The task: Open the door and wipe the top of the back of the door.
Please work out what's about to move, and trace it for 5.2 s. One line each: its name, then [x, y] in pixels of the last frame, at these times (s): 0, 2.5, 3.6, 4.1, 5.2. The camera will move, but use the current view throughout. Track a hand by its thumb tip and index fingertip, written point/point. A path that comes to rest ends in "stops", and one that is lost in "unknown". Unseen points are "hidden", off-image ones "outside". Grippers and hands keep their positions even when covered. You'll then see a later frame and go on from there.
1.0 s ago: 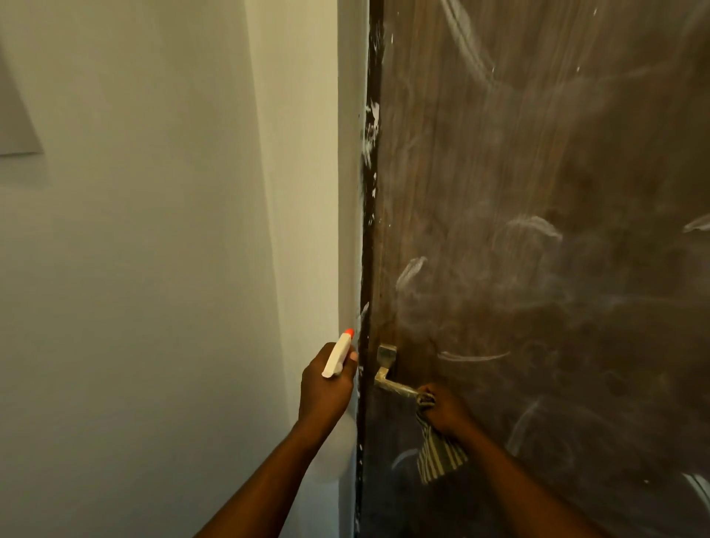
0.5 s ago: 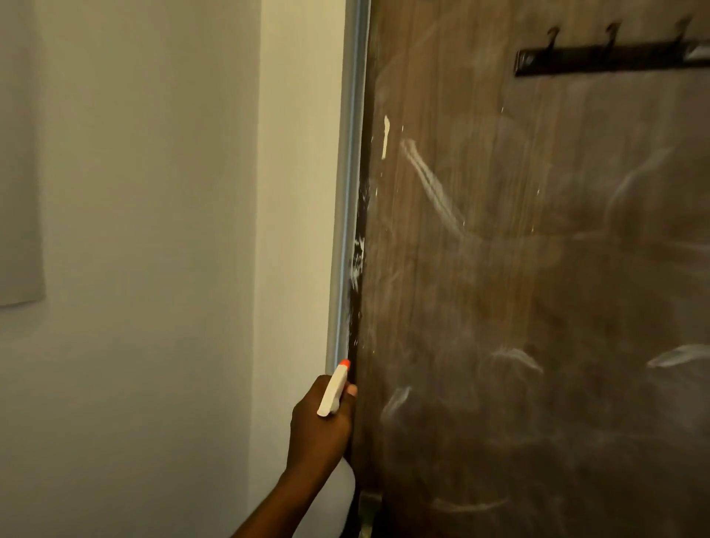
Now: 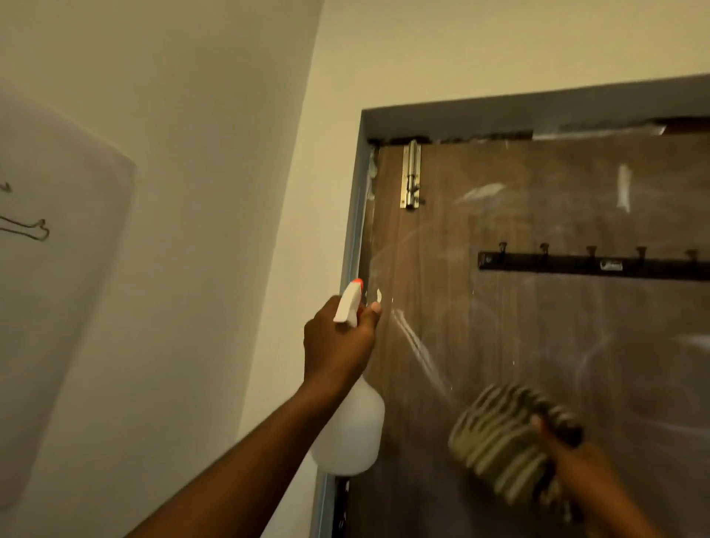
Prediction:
white spray bottle with red nozzle: [351, 394] [322, 235] [376, 241] [387, 238] [447, 229]
striped cleaning cloth: [508, 444] [374, 158] [448, 132] [473, 162] [519, 157]
left hand: [377, 302]/[359, 295] [355, 157]/[338, 158] [406, 170]/[385, 164] [426, 167]/[405, 161] [491, 160]/[469, 154]
right hand: [519, 424]/[525, 435] [346, 190]/[353, 176] [425, 148]/[432, 120] [456, 181]/[459, 152] [499, 176]/[502, 140]

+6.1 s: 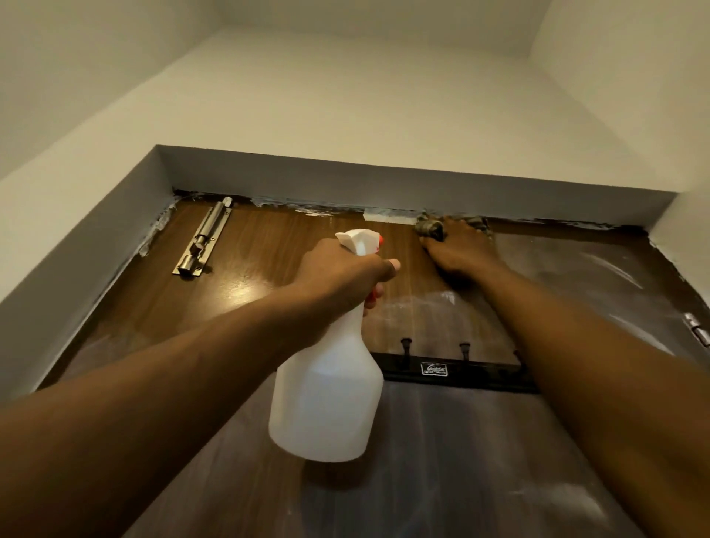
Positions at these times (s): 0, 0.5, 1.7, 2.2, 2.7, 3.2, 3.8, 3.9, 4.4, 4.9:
white spray bottle with red nozzle: [333, 357] [405, 366] [491, 340] [534, 351] [575, 407] [600, 439] [562, 460] [557, 458] [478, 461] [430, 509]
striped cleaning cloth: [450, 227] [497, 249] [595, 258] [612, 259] [654, 286] [666, 335] [621, 315] [614, 308] [599, 298] [560, 312]
left hand: [396, 258]/[371, 252] [469, 263]/[438, 261] [551, 252]/[523, 260] [601, 260]/[559, 257] [645, 311]/[586, 295] [659, 320]/[598, 312] [626, 331]/[568, 311] [624, 329]/[567, 309] [547, 324]/[501, 317] [504, 361]/[462, 344]
right hand: [421, 235]/[433, 219] [477, 261]/[490, 232] [573, 268]/[587, 242] [593, 269]/[605, 245] [639, 292]/[630, 272] [654, 355]/[637, 313] [600, 332]/[607, 286] [599, 325]/[602, 279] [584, 313]/[593, 275] [563, 320]/[540, 288]

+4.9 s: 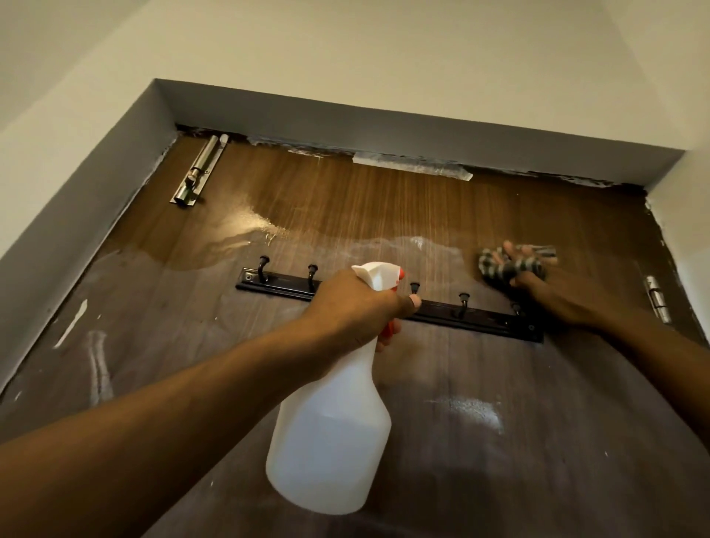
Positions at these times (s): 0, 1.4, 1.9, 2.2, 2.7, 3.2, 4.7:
white spray bottle with red nozzle: [338, 397] [180, 389] [103, 389] [48, 405] outside outside [164, 433]
striped cleaning cloth: [514, 264] [300, 228] [273, 225] [224, 257] [146, 274] [122, 271] [298, 372]
left hand: [417, 297]/[393, 282] [265, 284]/[255, 276] [197, 286]/[183, 284] [154, 297]/[143, 288] [65, 296]/[58, 294] [41, 283]/[38, 259] [251, 318]/[223, 294]
right hand: [510, 271]/[504, 241] [282, 225]/[301, 230] [258, 217]/[284, 226] [203, 263]/[232, 246] [70, 324]/[89, 266] [21, 306]/[90, 254] [254, 404]/[284, 350]

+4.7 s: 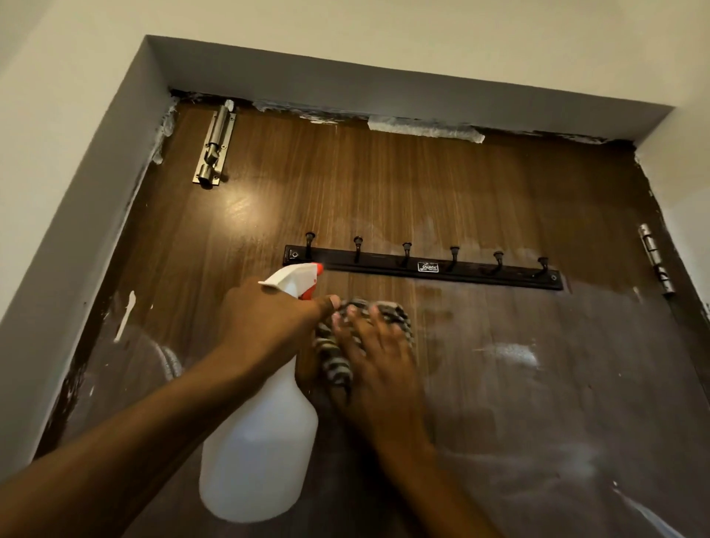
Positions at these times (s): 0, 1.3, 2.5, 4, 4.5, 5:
white spray bottle with red nozzle: [268, 404] [408, 432] [518, 420] [453, 409] [381, 403] [257, 400]
striped cleaning cloth: [362, 337] [573, 320] [589, 311] [513, 224] [424, 213] [315, 202]
left hand: [334, 290]/[289, 271] [485, 327]/[419, 303] [587, 321]/[529, 297] [494, 301]/[444, 292] [419, 290]/[373, 283] [302, 278]/[267, 271]
right hand: [328, 370]/[342, 319] [541, 334]/[564, 298] [543, 324]/[564, 285] [528, 231]/[493, 228] [436, 229]/[403, 227] [342, 216]/[304, 217]

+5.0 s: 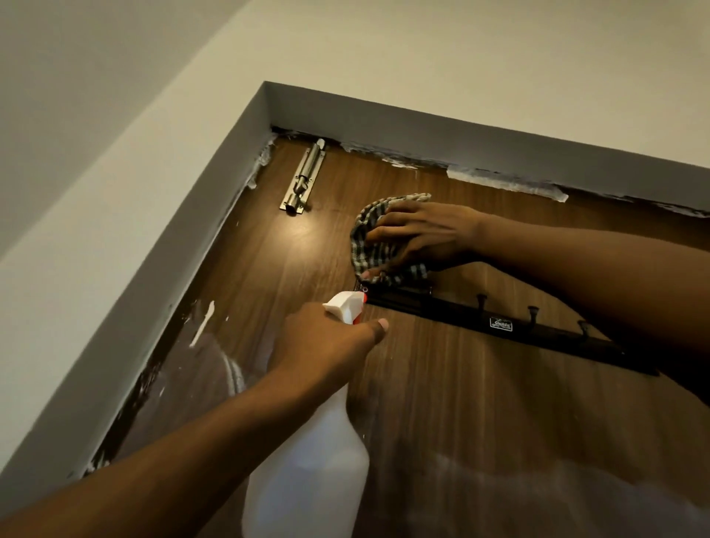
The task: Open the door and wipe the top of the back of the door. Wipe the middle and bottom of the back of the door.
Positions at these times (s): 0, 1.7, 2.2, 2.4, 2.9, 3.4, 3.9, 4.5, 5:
white spray bottle with red nozzle: [316, 435] outside outside outside outside outside outside outside outside
striped cleaning cloth: [388, 240] outside outside outside outside outside outside [636, 494] [587, 500]
left hand: [380, 315]/[340, 301] outside outside unknown
right hand: [413, 256]/[376, 252] outside outside unknown

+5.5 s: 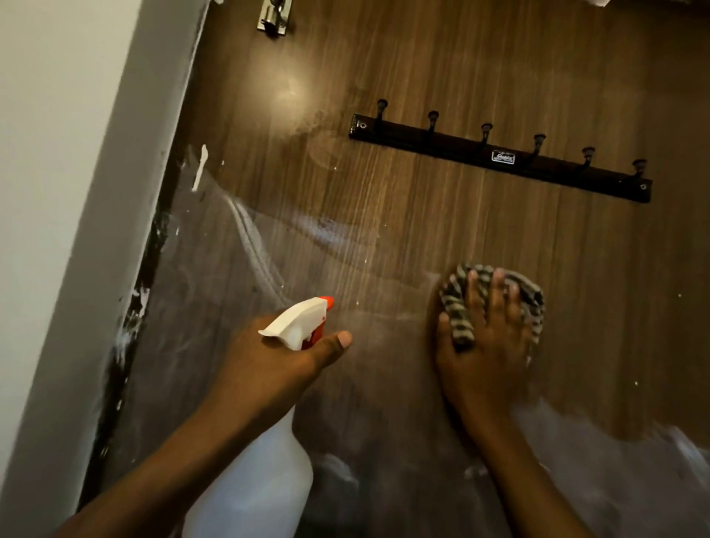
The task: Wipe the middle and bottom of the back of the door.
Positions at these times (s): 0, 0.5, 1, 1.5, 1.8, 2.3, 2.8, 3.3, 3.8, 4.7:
white spray bottle with red nozzle: [266, 435] [183, 433] [72, 410] [43, 386] [0, 383] outside outside outside outside outside
striped cleaning cloth: [491, 308] [418, 345] [296, 312] [278, 199] [249, 293] [190, 276] [209, 187] [237, 299] [307, 378] [355, 391]
left hand: [348, 332]/[316, 296] [258, 323]/[221, 299] [157, 293]/[139, 277] [111, 265]/[84, 243] [79, 247]/[64, 228] [52, 295]/[34, 279] [6, 314]/outside outside/[32, 332] [98, 416]/[86, 377] [232, 435]/[229, 387]
right hand: [447, 316]/[476, 276] [380, 368]/[398, 318] [267, 344]/[267, 290] [227, 216]/[262, 173] [214, 337]/[216, 277] [152, 315]/[160, 259] [158, 212]/[182, 162] [183, 320]/[221, 268] [266, 398]/[295, 347] [314, 410]/[337, 362]

